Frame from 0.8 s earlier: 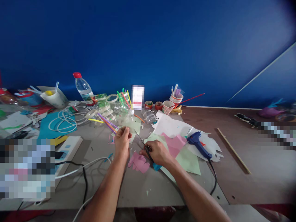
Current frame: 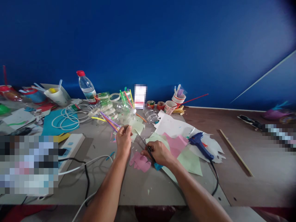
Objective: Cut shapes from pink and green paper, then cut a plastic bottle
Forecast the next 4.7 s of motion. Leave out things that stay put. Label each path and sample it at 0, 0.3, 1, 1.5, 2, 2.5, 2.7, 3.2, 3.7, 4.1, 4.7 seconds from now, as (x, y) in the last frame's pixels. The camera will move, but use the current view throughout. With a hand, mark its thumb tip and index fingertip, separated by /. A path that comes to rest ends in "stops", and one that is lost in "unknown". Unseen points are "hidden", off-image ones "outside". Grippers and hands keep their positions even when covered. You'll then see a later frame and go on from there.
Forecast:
black-handled scissors: (147, 147) (147, 147) (147, 146) (147, 145) (148, 143) (151, 141) stops
small light green paper piece: (135, 129) (135, 129) (135, 128) (138, 128) (141, 127) (142, 128) stops
left hand: (132, 125)/(131, 128) (131, 126)/(131, 128) (131, 125)/(131, 129) (135, 127)/(133, 129) (140, 128)/(136, 131) (145, 132)/(143, 133) (146, 134)/(144, 135) (150, 135)/(148, 136) (150, 135)/(148, 135) (149, 135)/(147, 135) (146, 134)/(144, 136)
right hand: (142, 152)/(148, 155) (141, 153)/(148, 155) (141, 152)/(148, 154) (143, 150)/(148, 152) (142, 149)/(146, 150) (144, 144)/(147, 146) (145, 144)/(148, 147) (145, 143)/(151, 149) (145, 143)/(151, 149) (146, 142)/(150, 148) (146, 142)/(149, 147)

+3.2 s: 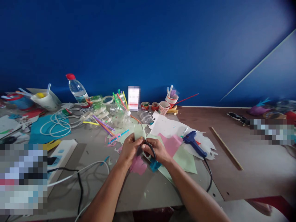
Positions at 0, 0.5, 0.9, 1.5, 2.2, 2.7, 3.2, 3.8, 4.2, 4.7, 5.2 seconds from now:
black-handled scissors: (147, 143) (147, 143) (147, 143) (147, 143) (146, 143) (143, 146) stops
small light green paper piece: (140, 132) (140, 132) (140, 132) (139, 131) (136, 129) (128, 129) stops
left hand: (144, 137)/(142, 138) (145, 138)/(143, 137) (143, 137)/(142, 137) (141, 136)/(139, 138) (136, 133)/(133, 138) (127, 128)/(125, 132) (125, 128)/(124, 131) (126, 128)/(125, 131) (127, 128)/(125, 132) stops
right hand: (139, 146)/(147, 151) (140, 146)/(146, 152) (141, 144)/(146, 151) (140, 145)/(144, 149) (139, 146)/(143, 149) (136, 152)/(141, 154) stops

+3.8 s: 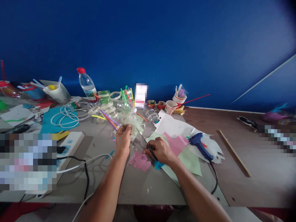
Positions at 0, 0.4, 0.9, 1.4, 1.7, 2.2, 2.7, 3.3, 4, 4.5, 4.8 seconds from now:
black-handled scissors: (148, 145) (148, 145) (148, 144) (148, 144) (148, 144) (148, 144) (148, 144) (149, 143) (149, 143) (152, 143) (153, 142)
small light green paper piece: (132, 125) (132, 125) (132, 125) (133, 126) (133, 126) (134, 125) (137, 125) (138, 125) (139, 125) (147, 131) (149, 132)
left hand: (132, 124)/(131, 127) (133, 124)/(131, 128) (133, 124)/(131, 128) (135, 125)/(132, 129) (135, 125)/(133, 129) (134, 125)/(131, 128) (138, 126)/(133, 128) (139, 127)/(133, 128) (138, 126)/(133, 128) (147, 131)/(141, 133) (150, 134)/(147, 136)
right hand: (142, 150)/(147, 151) (142, 149)/(147, 151) (141, 150)/(147, 152) (142, 150)/(147, 152) (142, 150)/(147, 152) (142, 151)/(148, 153) (142, 150)/(147, 152) (143, 150)/(147, 150) (143, 150)/(147, 150) (144, 146)/(147, 146) (145, 145)/(154, 148)

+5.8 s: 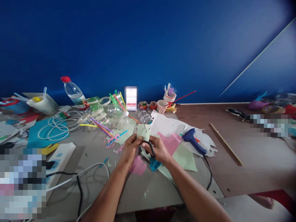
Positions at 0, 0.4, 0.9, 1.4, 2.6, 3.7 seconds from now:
small light green paper piece: (144, 132) (143, 132) (143, 132) (143, 132) (142, 131) (132, 130)
left hand: (143, 137)/(143, 140) (142, 136)/(140, 144) (142, 136)/(142, 144) (142, 136)/(142, 143) (142, 137)/(142, 144) (130, 131)/(130, 133)

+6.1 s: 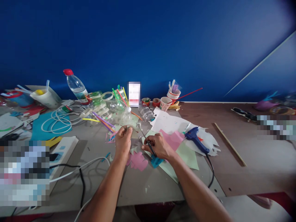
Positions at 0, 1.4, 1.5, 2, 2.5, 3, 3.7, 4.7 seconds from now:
black-handled scissors: (147, 141) (146, 143) (146, 143) (148, 142) (152, 133) (156, 133) (151, 134) (149, 141)
left hand: (133, 127)/(131, 129) (130, 127)/(129, 125) (130, 127)/(129, 125) (130, 126)/(129, 124) (131, 127)/(128, 127) (133, 127)/(128, 127) (133, 127)/(129, 125) (133, 127)/(126, 122)
right hand: (139, 146)/(145, 147) (141, 149)/(146, 149) (141, 149)/(146, 149) (141, 145)/(148, 148) (148, 138)/(153, 131) (151, 140)/(157, 128) (145, 140)/(146, 134) (145, 148)/(144, 142)

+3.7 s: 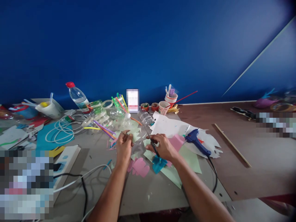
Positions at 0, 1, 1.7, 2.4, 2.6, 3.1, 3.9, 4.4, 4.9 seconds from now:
black-handled scissors: (151, 139) (150, 146) (150, 147) (149, 147) (149, 148) (150, 147) (151, 147) (150, 146) (156, 136)
small light green paper piece: (132, 129) (133, 132) (138, 135) (139, 136) (140, 136) (140, 136) (140, 136) (140, 135) (131, 133)
left hand: (133, 133)/(129, 131) (133, 133)/(126, 129) (138, 136)/(133, 132) (140, 138)/(135, 132) (139, 138)/(135, 132) (139, 137)/(135, 133) (140, 137)/(136, 133) (139, 137)/(135, 133) (132, 134)/(128, 133)
right hand: (145, 145)/(146, 139) (145, 154)/(145, 148) (145, 154)/(146, 149) (144, 154)/(148, 151) (145, 154)/(148, 152) (145, 153)/(149, 152) (145, 152)/(150, 151) (146, 154)/(148, 148) (154, 144)/(156, 132)

